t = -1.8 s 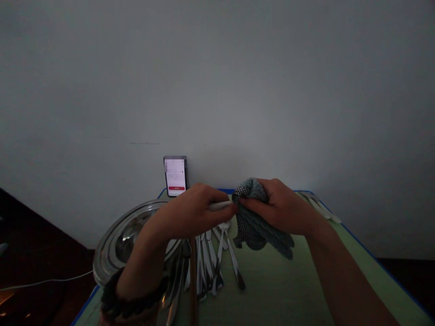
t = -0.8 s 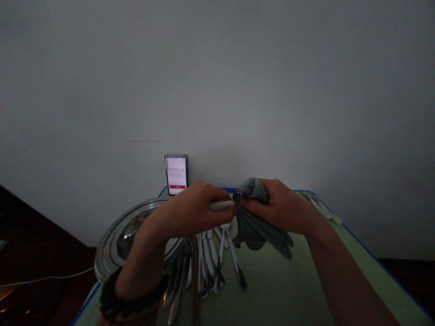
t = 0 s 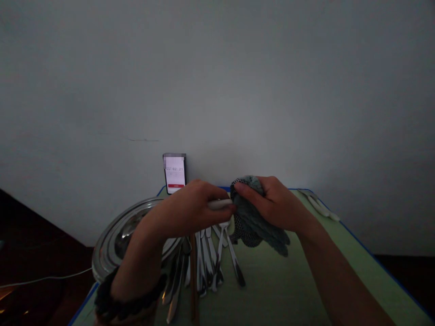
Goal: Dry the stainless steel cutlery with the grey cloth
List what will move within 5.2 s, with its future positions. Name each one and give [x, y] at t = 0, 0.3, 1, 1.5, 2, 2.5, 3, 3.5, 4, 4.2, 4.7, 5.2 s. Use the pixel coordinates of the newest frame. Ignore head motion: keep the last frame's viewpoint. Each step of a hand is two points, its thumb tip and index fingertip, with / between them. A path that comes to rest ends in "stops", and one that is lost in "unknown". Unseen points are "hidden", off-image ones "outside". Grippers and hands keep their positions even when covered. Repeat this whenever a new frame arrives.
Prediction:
white-handled fork: [227, 203] [227, 202] [226, 207] [225, 206] [224, 206] [225, 205] [211, 193] [195, 172] [213, 164] [205, 161] [202, 175] [209, 205]
grey cloth: [255, 216] [255, 217] [254, 220] [255, 219] [253, 219] [254, 217] [258, 183] [245, 177] [235, 209] [225, 203] [256, 183] [230, 219]
left hand: [233, 210]/[218, 221] [233, 209]/[213, 219] [225, 218]/[219, 225] [232, 213]/[225, 222] [233, 212]/[223, 223] [236, 211]/[223, 221] [213, 202]/[204, 212] [205, 178]/[195, 194] [229, 191]/[215, 193] [223, 184]/[205, 187] [211, 191]/[205, 196] [225, 212]/[218, 220]
right hand: [236, 189]/[247, 205] [234, 186]/[244, 203] [239, 209]/[237, 202] [239, 206]/[236, 200] [237, 213]/[235, 200] [241, 202]/[239, 205] [284, 162]/[260, 170] [260, 175]/[253, 174] [240, 186]/[245, 184] [236, 208]/[229, 181] [268, 166]/[264, 175] [235, 205]/[228, 208]

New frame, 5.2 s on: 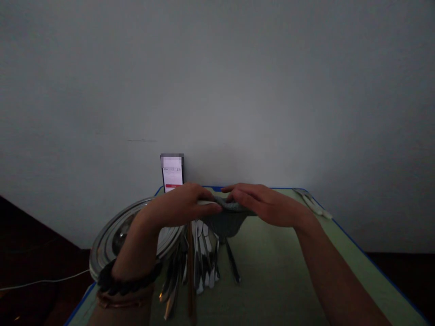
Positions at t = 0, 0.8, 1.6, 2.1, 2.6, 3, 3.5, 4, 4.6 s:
white-handled fork: [207, 202] [208, 200] [222, 201] [233, 194] [232, 193] [233, 192] [232, 193] [232, 193] [235, 191]
grey cloth: [228, 215] [237, 214] [255, 214] [264, 204] [264, 204] [265, 204] stops
left hand: [223, 208]/[216, 217] [219, 202]/[214, 207] [229, 208]/[225, 206] [208, 204]/[216, 197] [204, 198]/[204, 203] [205, 198]/[203, 200] [204, 196]/[200, 199] stops
right hand: [233, 201]/[226, 205] [238, 209]/[224, 208] [237, 203]/[230, 201] [253, 193]/[246, 192] [254, 193]/[247, 192] [253, 192]/[248, 191] [253, 192]/[246, 191] [253, 191]/[247, 191] [256, 189]/[250, 189]

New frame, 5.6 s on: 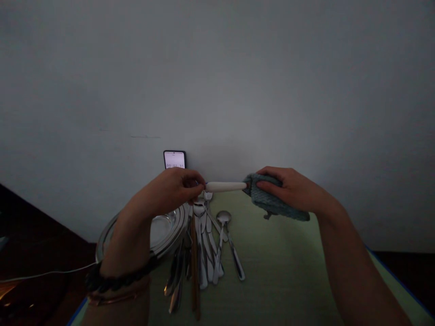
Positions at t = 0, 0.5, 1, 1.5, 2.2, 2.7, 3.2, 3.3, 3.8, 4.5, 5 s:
white-handled fork: [237, 186] [232, 190] [230, 195] [217, 177] [226, 162] [234, 205] [232, 202] [231, 201] [231, 191] [238, 200] [236, 189]
grey cloth: [273, 198] [266, 199] [267, 205] [245, 182] [241, 206] [274, 224] [266, 222] [268, 222] [265, 222] [283, 221] [264, 222]
left hand: [204, 189]/[205, 191] [225, 188]/[219, 198] [230, 198]/[221, 211] [223, 180]/[221, 188] [228, 164]/[227, 168] [223, 198]/[210, 214] [235, 209]/[222, 224] [235, 208]/[224, 224] [236, 196]/[223, 212] [220, 195]/[212, 210] [242, 192]/[225, 211]
right hand: [259, 184]/[253, 184] [251, 185]/[246, 186] [252, 190]/[246, 190] [253, 164]/[243, 171] [230, 181]/[231, 194] [249, 212]/[239, 206] [238, 205]/[242, 212] [236, 206]/[243, 213] [235, 206]/[236, 209] [256, 209]/[254, 213] [238, 208]/[238, 208]

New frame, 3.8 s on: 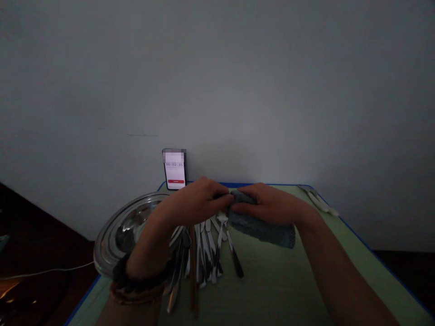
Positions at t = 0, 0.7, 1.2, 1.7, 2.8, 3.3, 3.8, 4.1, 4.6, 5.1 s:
white-handled fork: [229, 195] [236, 203] [234, 193] [227, 189] [224, 188] [232, 204] [235, 204] [232, 201] [232, 202] [232, 196]
grey cloth: [260, 224] [277, 223] [259, 224] [273, 212] [258, 232] [272, 224] [268, 223] [265, 224] [266, 225] [261, 224]
left hand: [233, 200]/[221, 214] [218, 199]/[211, 212] [239, 196]/[223, 213] [215, 184]/[209, 195] [242, 191]/[228, 209] [229, 205]/[221, 212] [236, 207]/[228, 216] [237, 206]/[231, 215] [230, 202]/[225, 210] [236, 202]/[230, 211]
right hand: [232, 209]/[234, 212] [252, 212]/[251, 216] [235, 211]/[236, 211] [253, 202]/[250, 202] [229, 216]/[225, 215] [247, 213]/[245, 216] [240, 213]/[246, 217] [235, 212]/[242, 215] [243, 215]/[243, 216] [238, 213]/[236, 215]

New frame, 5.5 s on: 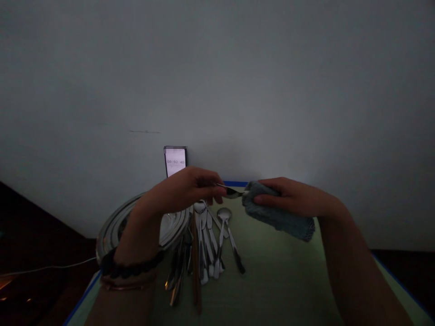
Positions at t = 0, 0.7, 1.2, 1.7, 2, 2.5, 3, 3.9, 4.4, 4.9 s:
white-handled fork: [237, 193] [230, 190] [234, 186] [237, 187] [236, 183] [236, 186] [235, 190] [236, 196] [237, 190] [235, 191]
grey cloth: [277, 214] [267, 218] [259, 208] [265, 208] [258, 206] [272, 212] [267, 217] [268, 218] [273, 214] [267, 215]
left hand: [229, 194]/[227, 200] [227, 195]/[229, 194] [238, 194]/[227, 211] [230, 187]/[228, 196] [236, 189]/[233, 198] [225, 184]/[217, 199] [240, 194]/[226, 211] [247, 187]/[231, 207] [236, 184]/[223, 203] [243, 184]/[227, 202]
right hand: [255, 203]/[250, 205] [242, 205]/[244, 207] [244, 199]/[244, 201] [248, 200]/[250, 201] [241, 195]/[241, 199] [250, 197]/[254, 203] [244, 202]/[248, 207] [244, 200]/[240, 203] [247, 200]/[246, 202] [242, 200]/[244, 203]

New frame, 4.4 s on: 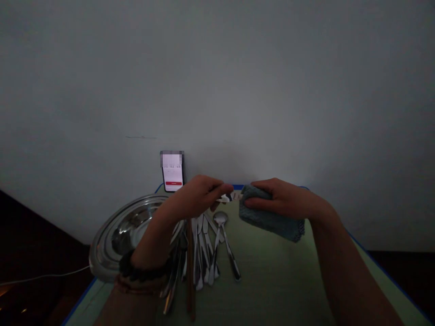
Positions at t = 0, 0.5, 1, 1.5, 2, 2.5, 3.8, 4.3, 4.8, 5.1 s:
white-handled fork: [235, 195] [234, 196] [230, 192] [231, 193] [233, 195] [233, 191] [235, 183] [235, 188] [233, 187] [231, 186]
grey cloth: [270, 217] [265, 218] [268, 217] [261, 218] [262, 218] [264, 218] [266, 215] [265, 217] [263, 217] [259, 213]
left hand: [234, 189]/[222, 207] [242, 188]/[226, 207] [226, 185]/[216, 201] [234, 186]/[223, 201] [235, 192]/[222, 207] [227, 201]/[229, 185] [229, 188]/[221, 184] [227, 197]/[228, 179] [228, 197]/[227, 181] [227, 192]/[228, 180]
right hand: [245, 204]/[244, 206] [241, 204]/[242, 207] [246, 202]/[247, 204] [239, 202]/[242, 206] [240, 203]/[242, 208] [242, 201]/[244, 206] [243, 194]/[249, 200] [242, 197]/[249, 204] [239, 201]/[244, 203] [238, 200]/[243, 200]

